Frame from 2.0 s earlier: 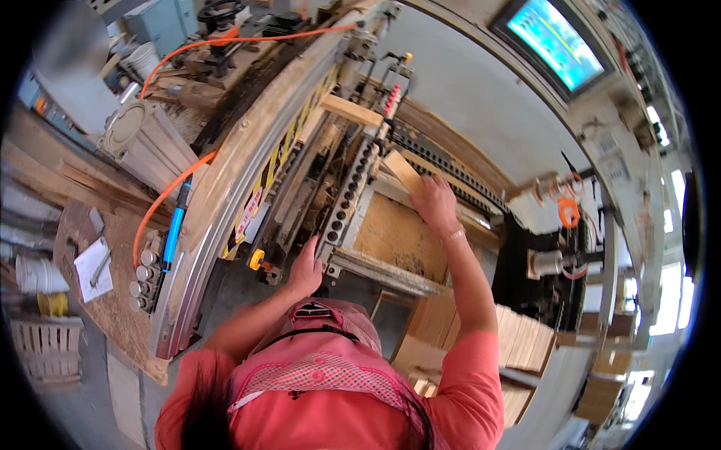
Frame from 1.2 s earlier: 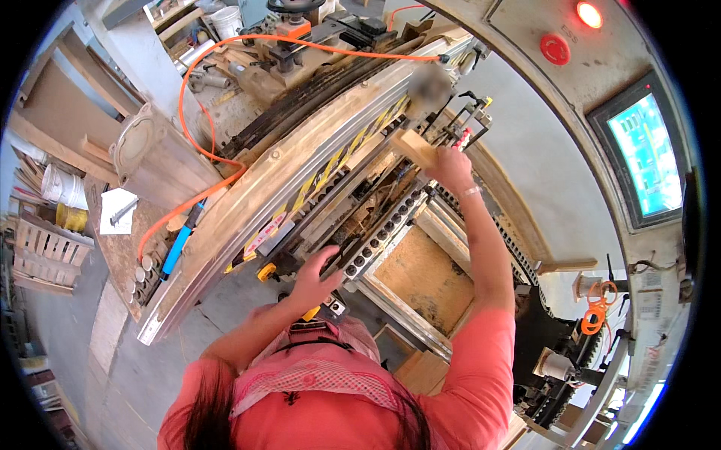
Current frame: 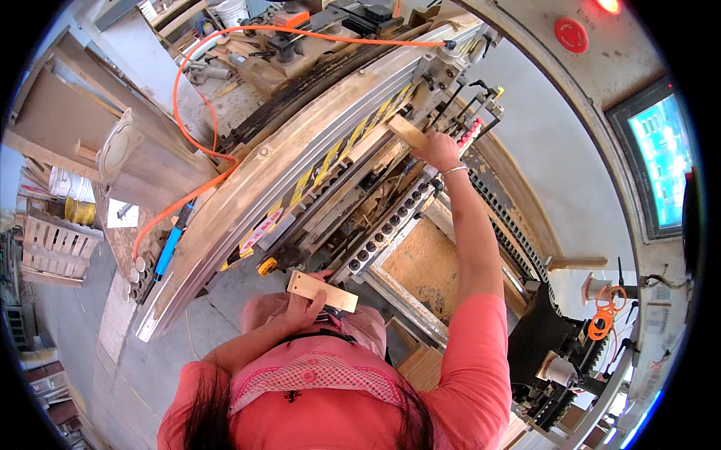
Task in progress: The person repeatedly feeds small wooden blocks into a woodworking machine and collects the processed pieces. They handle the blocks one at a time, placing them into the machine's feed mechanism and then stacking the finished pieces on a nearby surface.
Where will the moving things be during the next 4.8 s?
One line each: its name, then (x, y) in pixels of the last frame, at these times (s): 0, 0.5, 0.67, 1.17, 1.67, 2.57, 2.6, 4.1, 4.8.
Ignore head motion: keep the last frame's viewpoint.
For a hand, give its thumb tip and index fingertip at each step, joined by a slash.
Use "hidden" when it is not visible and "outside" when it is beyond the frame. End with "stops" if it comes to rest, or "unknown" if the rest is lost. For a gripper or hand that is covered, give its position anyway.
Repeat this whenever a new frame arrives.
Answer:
small wooden block: (323, 291) (323, 291) (325, 292) (326, 294) (328, 293) (328, 293) (330, 293) (202, 230) (209, 229)
left hand: (323, 292)/(322, 279) (324, 294)/(322, 280) (324, 293)/(323, 281) (326, 294)/(327, 283) (327, 295)/(330, 284) (333, 297)/(333, 285) (333, 296)/(333, 284) (191, 224)/(193, 221) (200, 222)/(195, 219)
right hand: (414, 154)/(429, 144) (411, 148)/(428, 145) (409, 148)/(427, 143) (406, 145)/(422, 141) (406, 145)/(422, 139) (408, 141)/(422, 138) (408, 141)/(423, 138) (439, 262)/(449, 253) (432, 289)/(439, 282)

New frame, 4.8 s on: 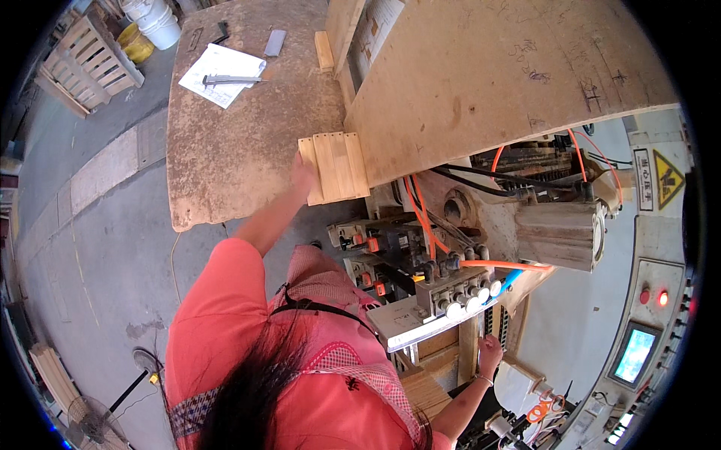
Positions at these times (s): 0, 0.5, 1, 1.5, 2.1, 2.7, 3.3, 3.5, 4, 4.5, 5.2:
small wooden block: (310, 170) (312, 172) (311, 173) (294, 161) hidden hidden hidden hidden hidden hidden hidden
left hand: (306, 157)/(298, 147) (306, 135)/(307, 144) (308, 139)/(303, 145) (297, 141)/(292, 127) (338, 278)/(338, 261) (425, 317)/(428, 299) (427, 316)/(437, 299) (425, 315)/(435, 298) (426, 315)/(435, 298) (426, 314)/(435, 297) (428, 313)/(441, 293)
right hand: (481, 340)/(486, 337) (475, 351)/(480, 348) (471, 353)/(476, 350) (502, 325)/(507, 326) (525, 245)/(534, 244) (523, 244)/(531, 245) (526, 242)/(534, 245) (528, 241)/(533, 244) (527, 239)/(533, 243) (528, 241)/(533, 243) (525, 266)/(538, 268)

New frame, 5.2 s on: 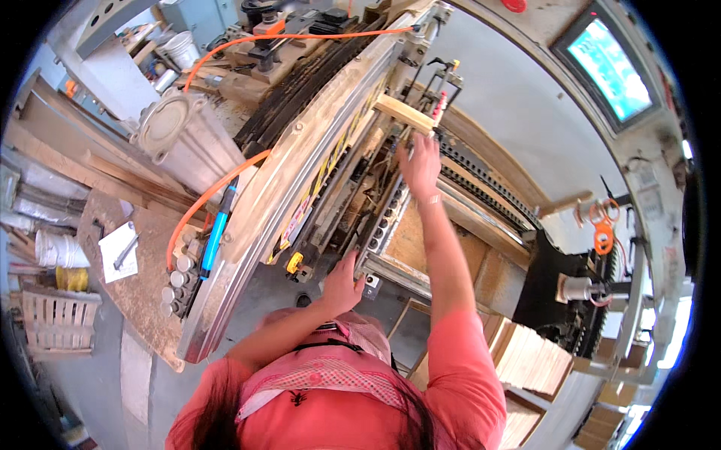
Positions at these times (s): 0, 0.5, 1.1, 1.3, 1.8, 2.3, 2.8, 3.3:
small wooden block: hidden hidden (489, 436) (489, 436) (478, 432) (436, 350) (408, 236) (394, 113)
left hand: (362, 278)/(353, 252) (360, 268)/(354, 240) (357, 262)/(352, 234) (356, 262)/(350, 235) (362, 268)/(356, 241) (366, 272)/(358, 243) (361, 279)/(351, 251) (360, 270)/(345, 246)
right hand: (402, 149)/(415, 136) (408, 352)/(417, 348) (466, 424)/(476, 427) (471, 432)/(482, 432) (473, 431)/(480, 433) (437, 339)/(436, 335) (408, 233)/(396, 239) (406, 126)/(412, 112)

